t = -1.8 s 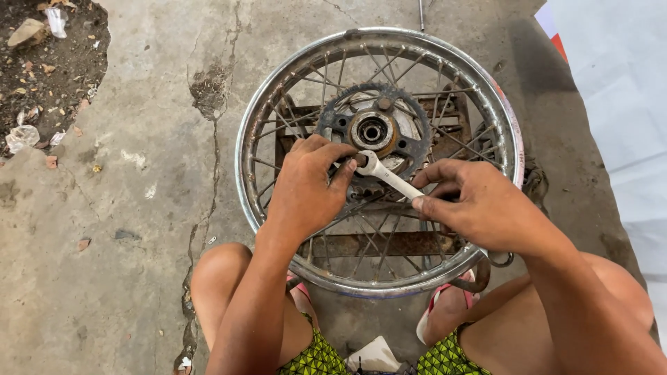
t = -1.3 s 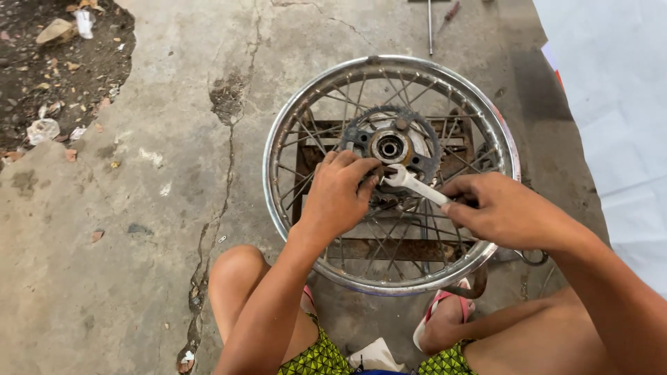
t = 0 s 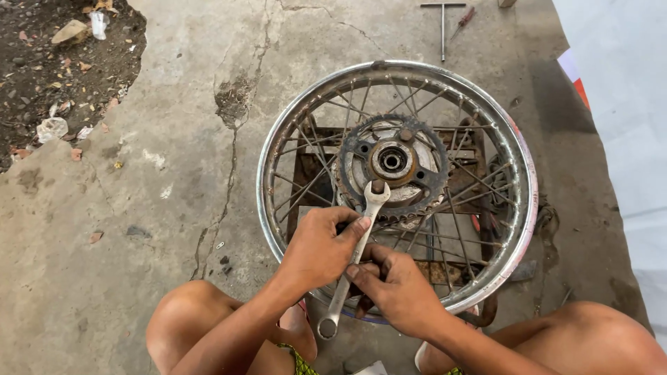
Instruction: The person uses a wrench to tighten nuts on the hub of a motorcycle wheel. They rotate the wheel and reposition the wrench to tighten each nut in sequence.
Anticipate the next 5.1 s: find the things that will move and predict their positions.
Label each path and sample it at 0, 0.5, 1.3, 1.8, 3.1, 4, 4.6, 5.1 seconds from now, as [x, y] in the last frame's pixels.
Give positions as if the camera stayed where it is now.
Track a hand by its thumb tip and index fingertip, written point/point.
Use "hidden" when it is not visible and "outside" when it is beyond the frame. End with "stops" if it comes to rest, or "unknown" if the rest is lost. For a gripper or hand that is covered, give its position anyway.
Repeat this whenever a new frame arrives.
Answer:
silver combination wrench: [354, 255] [385, 257] [432, 257] [375, 261] [434, 233] [361, 251] [398, 252] [427, 249]
left hand: [361, 224]/[362, 230] [363, 220]/[364, 218] [363, 207]/[356, 178] [356, 204]/[357, 181] [354, 188]/[355, 179] [354, 195]/[354, 179] [354, 194]/[355, 178] [351, 188]/[358, 177]
right hand: [351, 272]/[346, 274] [383, 265]/[375, 270] [433, 266]/[429, 256] [374, 269]/[369, 265] [431, 230]/[421, 225] [361, 254]/[358, 250] [393, 248]/[380, 240] [422, 247]/[412, 245]

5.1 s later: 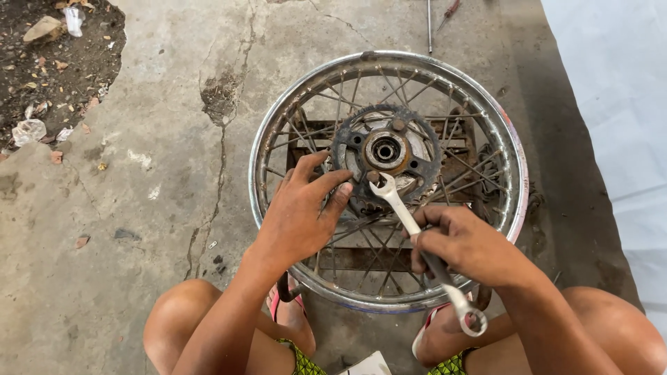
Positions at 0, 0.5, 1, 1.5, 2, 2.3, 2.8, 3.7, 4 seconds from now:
silver combination wrench: [422, 243] [377, 255] [356, 242] [434, 226] [414, 251] [383, 255] [358, 252] [349, 240] [393, 248]
right hand: [417, 241]/[407, 239] [378, 253]/[372, 249] [356, 239]/[352, 231] [426, 216]/[418, 218] [412, 247]/[404, 244] [382, 254]/[376, 249] [357, 249]/[355, 245] [350, 234]/[347, 231] [386, 232]/[377, 245]

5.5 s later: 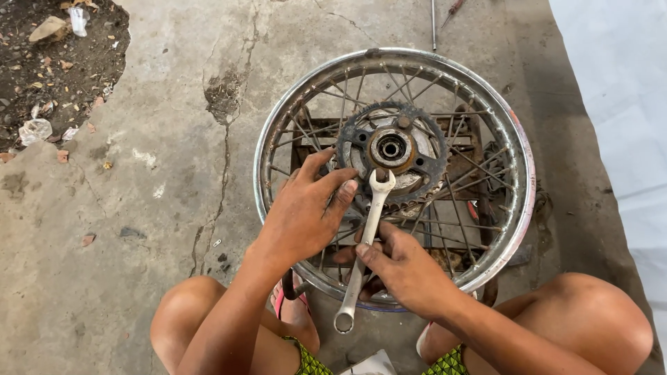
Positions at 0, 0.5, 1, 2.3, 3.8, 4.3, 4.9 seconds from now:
silver combination wrench: [366, 243] [361, 240] [430, 227] [360, 247] [447, 233] [378, 257] [367, 245]
left hand: [351, 189]/[352, 174] [350, 189]/[352, 174] [352, 185]/[353, 172] [349, 200]/[353, 174] stops
right hand: [363, 250]/[352, 249] [356, 241]/[350, 241] [424, 226]/[411, 225] [362, 249]/[354, 245] [438, 229]/[436, 246] [376, 253]/[373, 253] [368, 236]/[362, 240]

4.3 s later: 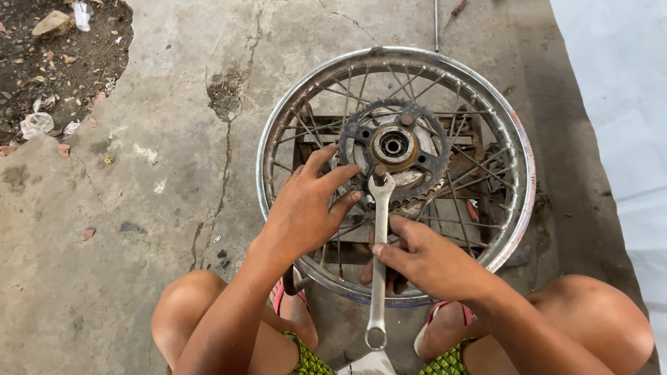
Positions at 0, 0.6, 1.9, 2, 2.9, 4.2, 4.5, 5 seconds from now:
silver combination wrench: [379, 251] [369, 239] [463, 215] [469, 216] [461, 213] [408, 238] [447, 207] [484, 184]
left hand: [354, 193]/[356, 170] [354, 194]/[358, 170] [364, 189]/[362, 165] [369, 187]/[367, 166] [370, 171]/[370, 157] [358, 186]/[362, 166] [355, 183]/[357, 165] [378, 172]/[377, 159]
right hand: [378, 247]/[374, 247] [370, 230]/[364, 234] [446, 217]/[459, 220] [454, 220]/[462, 229] [451, 214]/[456, 218] [407, 235]/[399, 245] [447, 205]/[441, 203] [488, 184]/[475, 190]

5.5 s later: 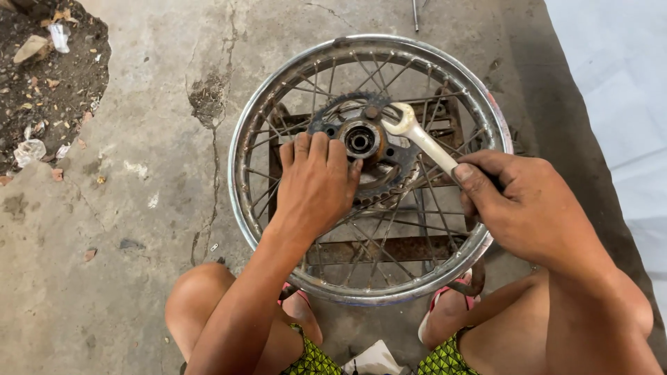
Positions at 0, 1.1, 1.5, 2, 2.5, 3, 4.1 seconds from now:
silver combination wrench: [461, 175] [441, 188] [432, 201] [367, 250] [330, 249] [406, 225] [354, 258]
left hand: [358, 161]/[337, 155] [355, 164]/[340, 150] [354, 164]/[333, 160] [340, 180]/[340, 171] [341, 182]/[345, 168] [338, 188]/[344, 174] [354, 218]/[353, 233]
right hand: [466, 176]/[453, 187] [441, 190]/[434, 186] [433, 206]/[427, 194] [368, 255]/[359, 250] [329, 257]/[317, 246] [409, 228]/[405, 244] [362, 268]/[352, 252]

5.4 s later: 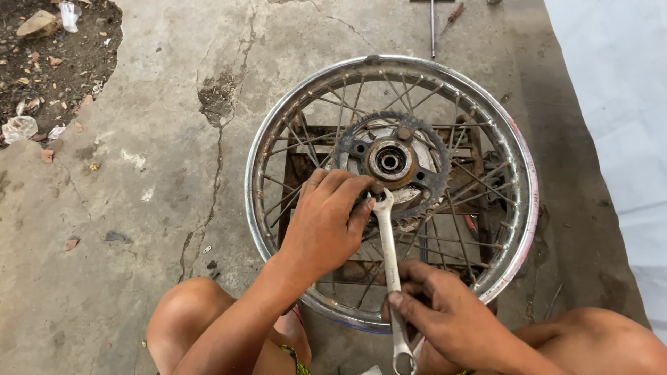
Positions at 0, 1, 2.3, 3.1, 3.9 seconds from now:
silver combination wrench: [392, 276] [430, 244] [454, 168] [420, 245] [375, 269]
left hand: [366, 206]/[370, 182] [361, 205]/[371, 187] [363, 200]/[366, 173] [351, 187]/[359, 170] [361, 200]/[365, 188]
right hand: [396, 304]/[383, 280] [446, 263]/[423, 241] [460, 164]/[449, 146] [418, 256]/[409, 257] [372, 291]/[361, 269]

